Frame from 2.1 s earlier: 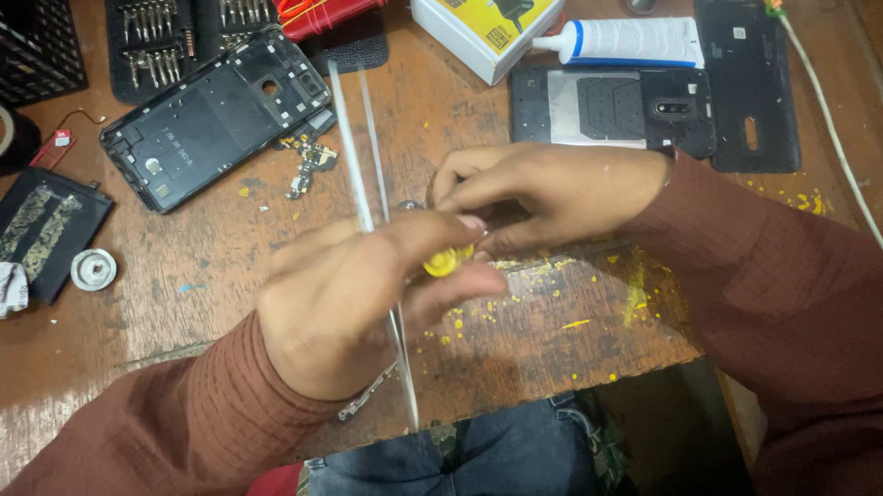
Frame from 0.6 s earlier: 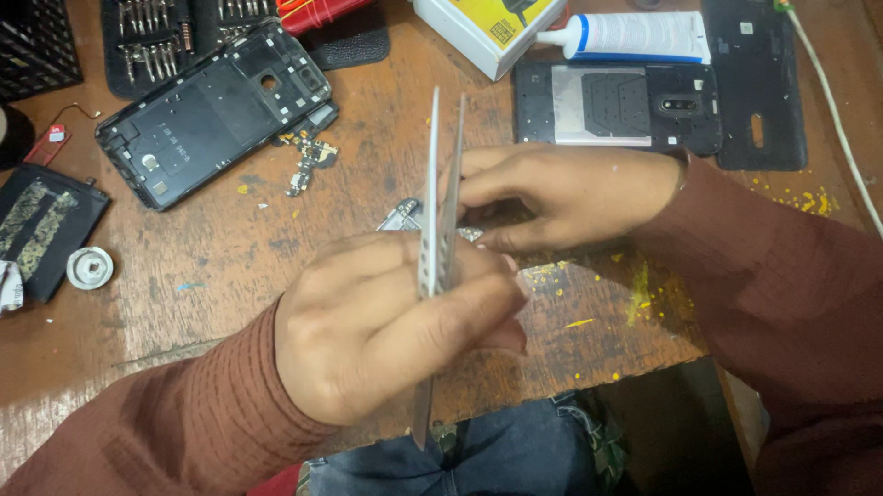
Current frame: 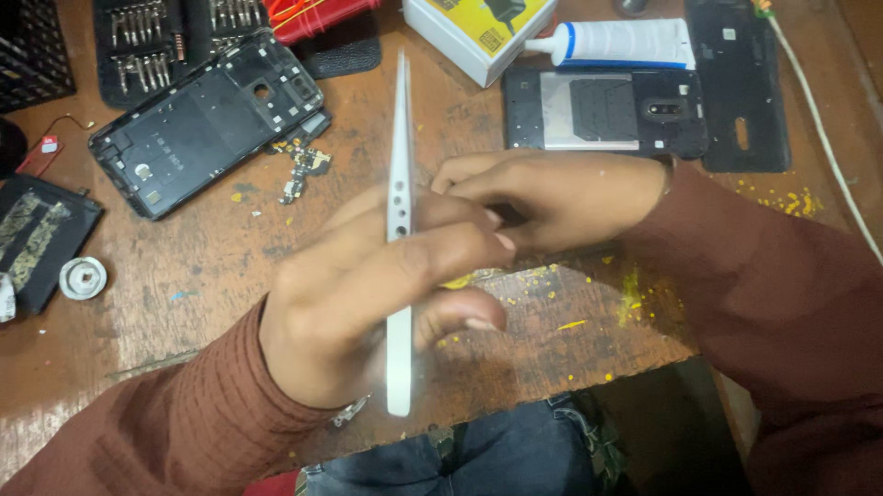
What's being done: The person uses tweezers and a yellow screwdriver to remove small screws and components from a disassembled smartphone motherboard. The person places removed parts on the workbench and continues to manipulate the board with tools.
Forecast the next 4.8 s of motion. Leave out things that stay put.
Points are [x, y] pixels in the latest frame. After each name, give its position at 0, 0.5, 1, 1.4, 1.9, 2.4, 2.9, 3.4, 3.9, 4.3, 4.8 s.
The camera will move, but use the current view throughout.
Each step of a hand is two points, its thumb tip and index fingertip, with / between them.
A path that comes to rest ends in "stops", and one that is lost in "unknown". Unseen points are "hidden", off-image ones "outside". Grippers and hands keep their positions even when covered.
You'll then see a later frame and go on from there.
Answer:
metal tweezers: [400, 237] [399, 227] [400, 256] [412, 257] [409, 256] [414, 253] [411, 260] [394, 246] [395, 245] [384, 237] [334, 209]
yellow screwdriver: [457, 281] [465, 286] [474, 292] [478, 288] hidden hidden hidden hidden hidden hidden [447, 251]
left hand: [499, 323]/[492, 249] [480, 267]/[499, 218] [494, 341]/[518, 255] [485, 326]/[507, 270] [523, 375]/[517, 303] [443, 306]/[509, 270] [491, 319]/[511, 249] [475, 292]/[506, 244] [419, 285]/[508, 248] [404, 291]/[505, 260] [440, 274]/[464, 219]
right hand: [479, 270]/[428, 242] [477, 275]/[436, 249] [487, 277]/[455, 248] [496, 278]/[449, 247] [482, 290]/[427, 253] [464, 277]/[399, 239] [461, 281]/[397, 246] [467, 281]/[396, 229] [454, 280]/[399, 245] [463, 287]/[395, 239] [474, 285]/[405, 218]

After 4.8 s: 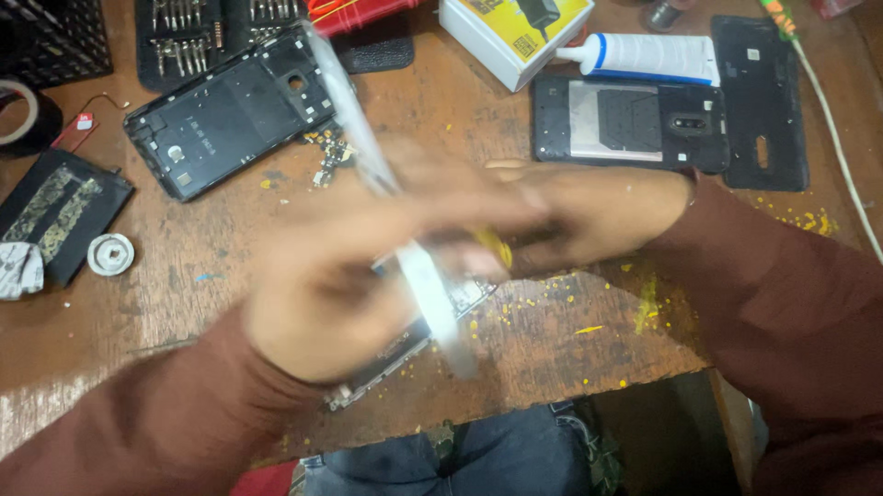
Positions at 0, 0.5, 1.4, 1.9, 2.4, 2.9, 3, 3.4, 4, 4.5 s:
metal tweezers: [389, 200] [203, 109] [22, 123] [117, 92] [120, 100] [76, 84] [78, 86] [76, 91] [77, 100] [48, 93]
yellow screwdriver: [491, 248] [320, 127] [364, 192] stops
left hand: [483, 269]/[518, 217] [311, 143]/[276, 99] [191, 85]/[227, 45] [201, 84]/[183, 54] [184, 99]/[158, 80] [133, 86]/[116, 71] [137, 92]/[118, 75] [150, 98]/[123, 81] [145, 105]/[134, 95] [139, 98]/[121, 93]
right hand: [497, 286]/[432, 217] [503, 285]/[426, 206] [504, 294]/[430, 207] stops

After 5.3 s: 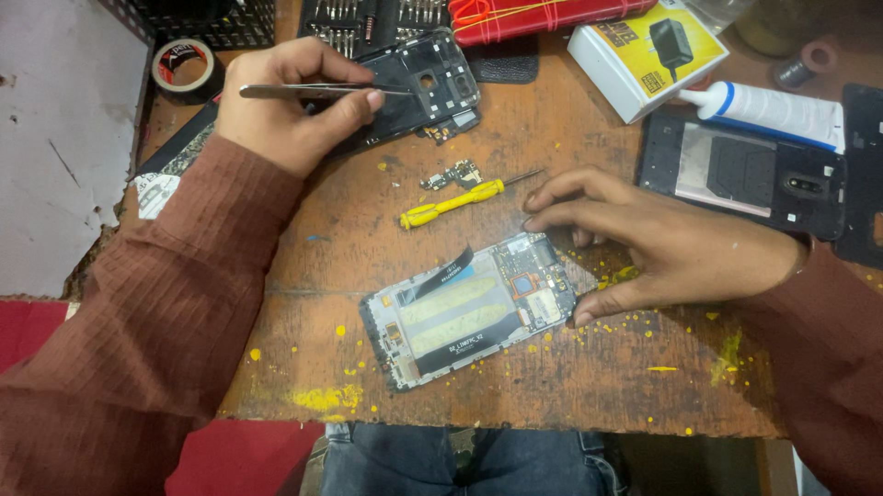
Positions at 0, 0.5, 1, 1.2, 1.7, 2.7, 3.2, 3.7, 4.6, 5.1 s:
metal tweezers: [324, 91] [314, 88] [313, 87] [313, 87] [314, 86] [317, 88] [313, 87] [319, 99] [431, 220] [459, 250]
left hand: [372, 98]/[362, 84] [365, 96]/[358, 87] [364, 96]/[360, 88] [364, 94]/[359, 87] [366, 95]/[360, 84] [367, 95]/[361, 87] [362, 91]/[360, 87] [381, 108]/[376, 104] [476, 255]/[480, 244] [499, 285]/[506, 274]

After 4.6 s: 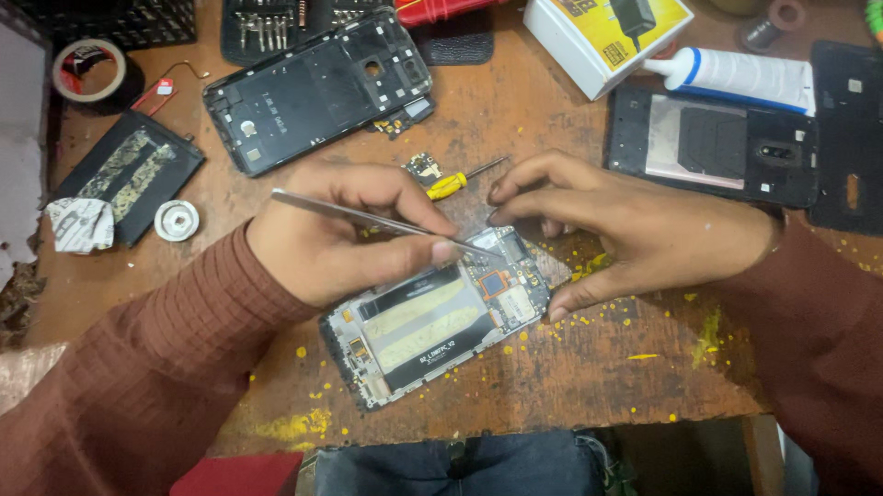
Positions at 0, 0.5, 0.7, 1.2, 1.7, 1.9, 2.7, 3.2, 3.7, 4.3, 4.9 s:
metal tweezers: [386, 225] [422, 254] [427, 253] [429, 252] [428, 253] [428, 254] [430, 255] [427, 256] [416, 252] stops
left hand: [439, 259]/[443, 246] [467, 290]/[474, 275] [474, 287]/[477, 273] [470, 290]/[480, 271] [472, 287]/[478, 268] [472, 289]/[478, 269] [475, 292]/[482, 272] [470, 290]/[477, 273] [464, 289]/[472, 271] stops
right hand: [557, 324]/[493, 223] [561, 325]/[500, 228] [561, 326]/[500, 228] [561, 328]/[498, 228] [561, 328]/[500, 231] [560, 328]/[497, 228] [561, 326]/[498, 229] [562, 331]/[502, 230] [561, 329]/[500, 229] [531, 273]/[496, 229] [537, 281]/[495, 229]

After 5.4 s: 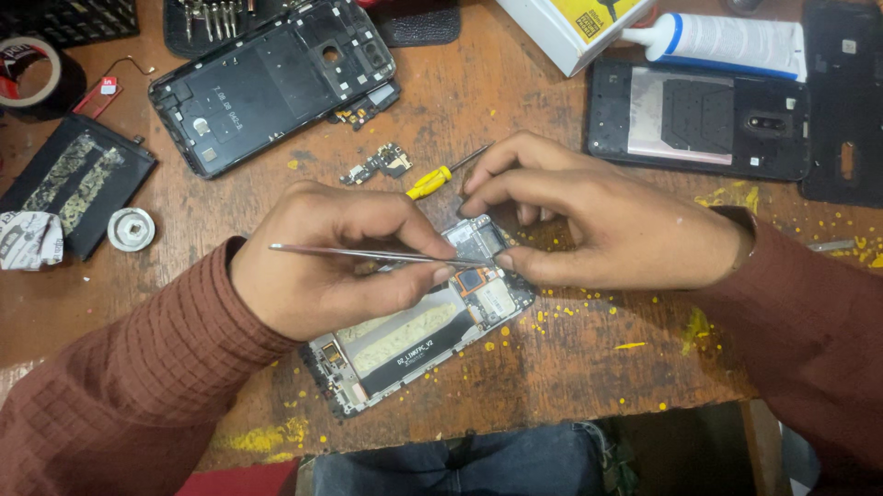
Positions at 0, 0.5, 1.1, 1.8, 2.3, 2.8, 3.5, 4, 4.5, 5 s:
metal tweezers: [379, 255] [382, 258] [386, 262] [334, 220] [255, 221] [251, 221] [241, 222] stops
yellow screwdriver: [428, 183] [428, 183] [428, 183] [428, 183] [407, 201] [468, 149] [468, 182] [481, 197] [485, 200] [507, 221]
left hand: [433, 287]/[438, 265] [435, 289]/[440, 266] [438, 291]/[443, 268] [380, 225]/[387, 184] [261, 215]/[289, 190] [315, 199]/[323, 128] [498, 221]/[491, 98] [503, 230]/[506, 118] [506, 232]/[510, 127] [515, 255]/[547, 167]
right hand: [514, 270]/[466, 220] [512, 270]/[466, 219] [510, 267]/[465, 217] [500, 210]/[470, 186] [495, 181]/[464, 159] [502, 179]/[498, 168] [520, 262]/[510, 243] [516, 267]/[498, 248] [514, 267]/[495, 246] [505, 272]/[520, 260]

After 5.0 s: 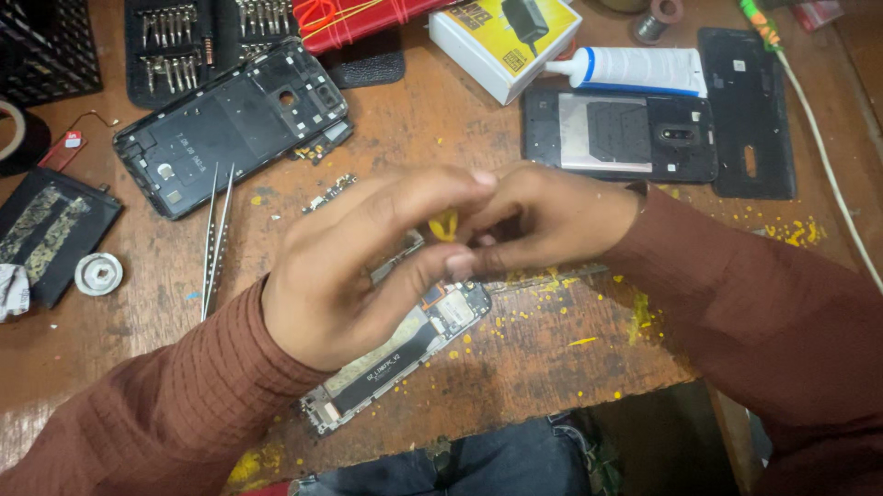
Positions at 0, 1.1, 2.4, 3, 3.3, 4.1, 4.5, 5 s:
yellow screwdriver: [444, 229] [472, 259] hidden [464, 266] [466, 270] [472, 279] [475, 284] [473, 287]
left hand: [456, 258]/[469, 181] [470, 273]/[484, 220] [469, 313]/[503, 257] [485, 314]/[477, 233] [470, 279]/[496, 236] [470, 296]/[505, 242] [485, 312]/[511, 256] [490, 319]/[515, 266]
right hand: [463, 279]/[476, 268] [466, 300]/[449, 271] [462, 292]/[447, 259] [467, 282]/[448, 246] [473, 289]/[444, 256] [468, 293]/[441, 252] [467, 291]/[442, 263] [460, 289]/[434, 266]

